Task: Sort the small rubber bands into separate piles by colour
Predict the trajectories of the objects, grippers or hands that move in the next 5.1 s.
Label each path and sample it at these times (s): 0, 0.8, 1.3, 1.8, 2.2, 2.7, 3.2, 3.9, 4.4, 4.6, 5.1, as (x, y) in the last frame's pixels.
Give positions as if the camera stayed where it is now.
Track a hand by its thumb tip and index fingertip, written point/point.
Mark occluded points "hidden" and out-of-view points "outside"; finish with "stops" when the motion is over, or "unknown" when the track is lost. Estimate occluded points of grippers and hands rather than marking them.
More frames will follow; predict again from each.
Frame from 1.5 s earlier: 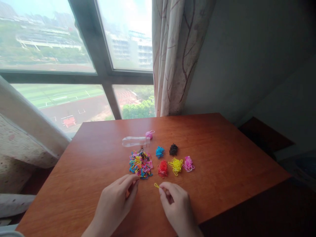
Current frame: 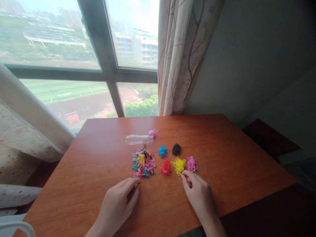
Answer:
pink rubber band: (135, 175) (136, 175) (138, 176) (138, 175) (140, 176) (151, 180) (157, 179) (157, 177) (194, 167) (195, 166) hidden
left hand: (135, 187)/(141, 184) (134, 182)/(139, 178) (137, 180)/(139, 178) (136, 177)/(139, 178) (137, 181)/(140, 181) (147, 188)/(152, 190) (144, 188)/(149, 190) (135, 183)/(139, 183) stops
right hand: (185, 175)/(182, 176) (157, 188)/(154, 193) (156, 190)/(153, 194) (156, 190)/(153, 195) (156, 190)/(153, 195) (156, 189)/(151, 184) (171, 181)/(167, 180) (162, 178)/(158, 183) (197, 168)/(196, 169) (199, 167)/(198, 167) (193, 176)/(186, 170)

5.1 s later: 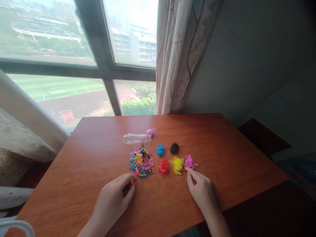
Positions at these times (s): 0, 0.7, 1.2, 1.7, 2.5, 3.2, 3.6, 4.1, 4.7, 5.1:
blue rubber band: hidden hidden hidden hidden hidden hidden (144, 157) (158, 149) (153, 155) (154, 154)
left hand: (132, 183)/(135, 183) (132, 183)/(136, 183) (132, 184)/(136, 183) (133, 184)/(137, 184) (137, 180)/(141, 180) (140, 168)/(141, 170) (141, 162)/(143, 162) (157, 148)/(158, 149) (151, 149)/(152, 151) (151, 155)/(150, 156)
right hand: (191, 175)/(184, 169) (197, 176)/(191, 172) (201, 173)/(197, 170) (201, 165)/(197, 163) (156, 183)/(150, 184) (156, 186)/(150, 188) stops

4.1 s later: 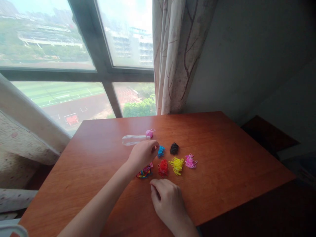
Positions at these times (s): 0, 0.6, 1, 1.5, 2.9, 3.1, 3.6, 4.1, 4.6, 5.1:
blue rubber band: (158, 149) (153, 156) (154, 155) (156, 153) hidden hidden hidden hidden hidden hidden
black rubber band: hidden hidden hidden hidden (148, 168) (150, 169) (176, 149) hidden hidden hidden
left hand: (156, 149)/(158, 150) (150, 150)/(151, 152) (151, 156)/(150, 157) (151, 153)/(154, 156) (131, 174)/(130, 179) (132, 175)/(131, 180) (131, 176)/(131, 180) (131, 177)/(131, 181) (132, 179)/(132, 183) (136, 179)/(137, 179)
right hand: (156, 188)/(150, 188) (156, 188)/(150, 188) (156, 188)/(150, 189) (156, 188)/(150, 188) (152, 172)/(150, 173) (154, 170)/(152, 171) (180, 149)/(179, 151) (175, 159)/(175, 160) (156, 182)/(153, 184) (154, 184)/(150, 186)

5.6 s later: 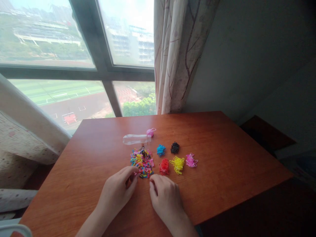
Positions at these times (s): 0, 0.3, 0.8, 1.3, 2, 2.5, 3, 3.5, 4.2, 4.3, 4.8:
red rubber band: (138, 173) (156, 170) (162, 161) hidden hidden hidden hidden hidden hidden hidden hidden
blue rubber band: hidden hidden hidden hidden (148, 177) (156, 165) (161, 149) hidden hidden hidden hidden
left hand: (135, 176)/(138, 175) (150, 170)/(154, 173) (157, 162)/(161, 162) (131, 174)/(135, 174) (132, 179)/(137, 178) (132, 180)/(138, 179) (132, 180)/(138, 180) (132, 180)/(138, 180) (135, 180)/(140, 179) (137, 182)/(141, 179) (135, 184)/(141, 184)
right hand: (155, 184)/(151, 187) (155, 186)/(151, 190) (155, 187)/(150, 189) (155, 182)/(151, 175) (155, 180)/(153, 183) (161, 168)/(159, 172) (164, 149)/(165, 152) (156, 176)/(152, 171) (155, 176)/(151, 178) (153, 178)/(149, 179) (151, 181)/(147, 181)

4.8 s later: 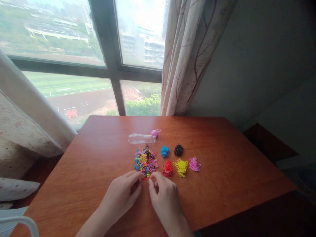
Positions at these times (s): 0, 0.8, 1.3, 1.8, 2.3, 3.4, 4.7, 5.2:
yellow rubber band: (149, 176) (186, 169) (183, 169) hidden hidden hidden hidden hidden
red rubber band: (146, 180) (142, 179) (144, 178) (160, 176) (167, 164) hidden hidden hidden
left hand: (138, 183)/(144, 183) (137, 181)/(143, 182) (138, 181)/(144, 181) (155, 174)/(156, 179) (162, 167)/(163, 169) (132, 173)/(134, 172) (135, 176)/(139, 176) (131, 172)/(133, 171)
right hand: (154, 181)/(150, 181) (187, 168)/(186, 170) (186, 172)/(183, 169) (173, 185)/(166, 184) (174, 186)/(166, 183) (169, 184)/(161, 179) (152, 171)/(149, 163) (145, 169)/(145, 166)

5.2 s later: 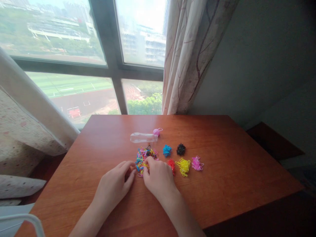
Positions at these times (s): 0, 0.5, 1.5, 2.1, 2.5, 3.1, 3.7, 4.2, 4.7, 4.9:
yellow rubber band: hidden (148, 169) (147, 172) (147, 173) (186, 165) (188, 166) hidden hidden hidden hidden
left hand: (134, 171)/(135, 169) (135, 172)/(138, 170) (140, 176)/(143, 178) (140, 176)/(145, 178) (139, 174)/(141, 175) (137, 173)/(140, 174) (150, 180)/(153, 181) (149, 177)/(153, 177) (144, 173)/(147, 174) (148, 173)/(152, 173)
right hand: (147, 168)/(147, 165) (153, 172)/(148, 170) (151, 173)/(147, 173) (152, 173)/(147, 174) (189, 168)/(187, 167) (192, 165)/(189, 166) (175, 177)/(168, 176) (168, 182)/(162, 185) (168, 184)/(162, 187) (167, 187)/(161, 190)

